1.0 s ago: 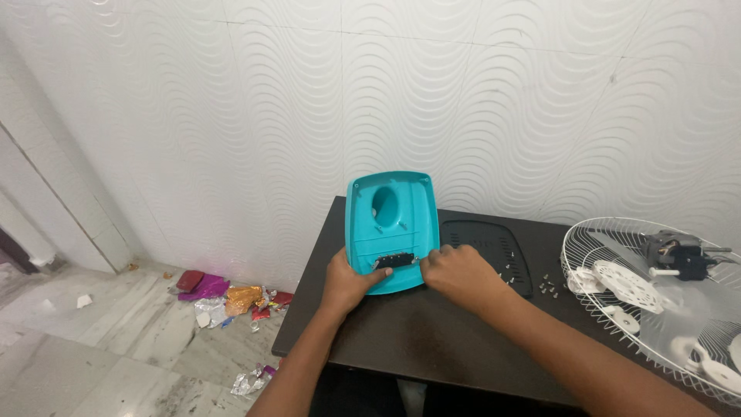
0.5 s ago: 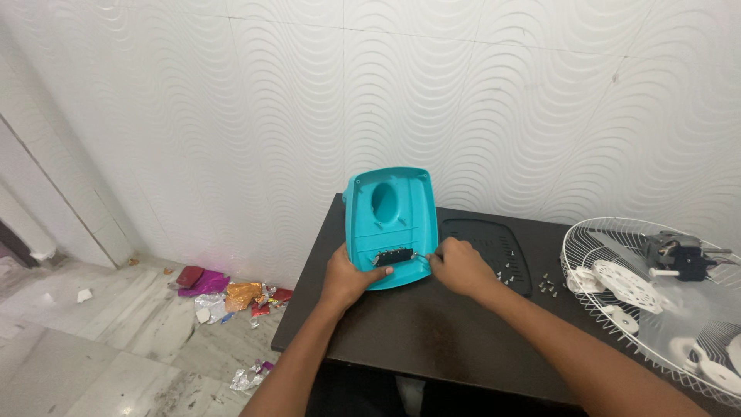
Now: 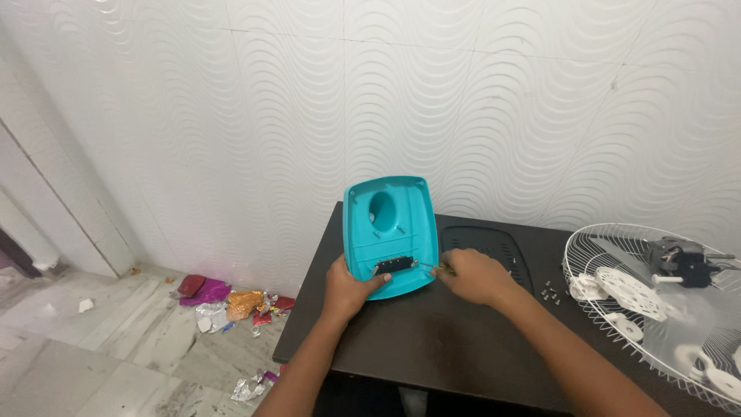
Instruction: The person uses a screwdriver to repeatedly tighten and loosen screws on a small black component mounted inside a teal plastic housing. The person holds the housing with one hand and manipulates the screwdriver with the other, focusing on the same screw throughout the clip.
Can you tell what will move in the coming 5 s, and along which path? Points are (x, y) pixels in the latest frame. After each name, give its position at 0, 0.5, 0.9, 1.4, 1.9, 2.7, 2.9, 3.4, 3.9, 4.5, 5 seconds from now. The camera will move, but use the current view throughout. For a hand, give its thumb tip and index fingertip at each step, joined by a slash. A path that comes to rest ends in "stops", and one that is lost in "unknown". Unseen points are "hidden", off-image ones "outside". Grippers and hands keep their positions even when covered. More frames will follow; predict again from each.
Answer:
yellow-handled screwdriver: (441, 269) (521, 261) (531, 254) (516, 256) (487, 247) (405, 267) (406, 268) (406, 268) (403, 268) (403, 268) (456, 251)
left hand: (391, 278)/(372, 257) (391, 278)/(366, 245) (390, 276)/(363, 244) (373, 275)/(348, 232) (383, 273)/(374, 255) (379, 269)/(374, 262) stops
right hand: (435, 271)/(447, 274) (515, 268)/(519, 258) (527, 263)/(531, 256) (518, 264)/(520, 259) (468, 253)/(467, 246) (386, 269)/(383, 265) (386, 269)/(385, 262) (385, 268)/(383, 264) (386, 266)/(384, 262) (390, 266)/(390, 262) (439, 243)/(438, 241)

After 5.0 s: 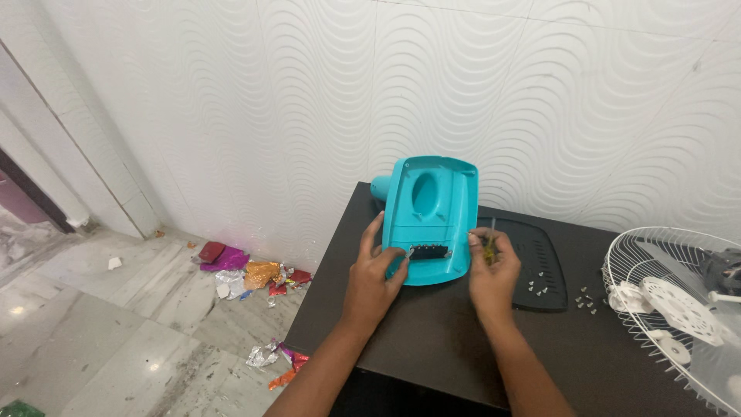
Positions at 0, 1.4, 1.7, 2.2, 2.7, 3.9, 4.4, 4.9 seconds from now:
yellow-handled screwdriver: (490, 247) (430, 257) (424, 254) (422, 263) (424, 264) (427, 264) (432, 263) (571, 247)
right hand: (471, 237)/(471, 234) (416, 256)/(417, 251) (414, 255)/(417, 248) (410, 261)/(412, 252) (411, 263)/(412, 253) (411, 260)/(413, 251) (418, 256)/(421, 251) (549, 254)/(550, 248)

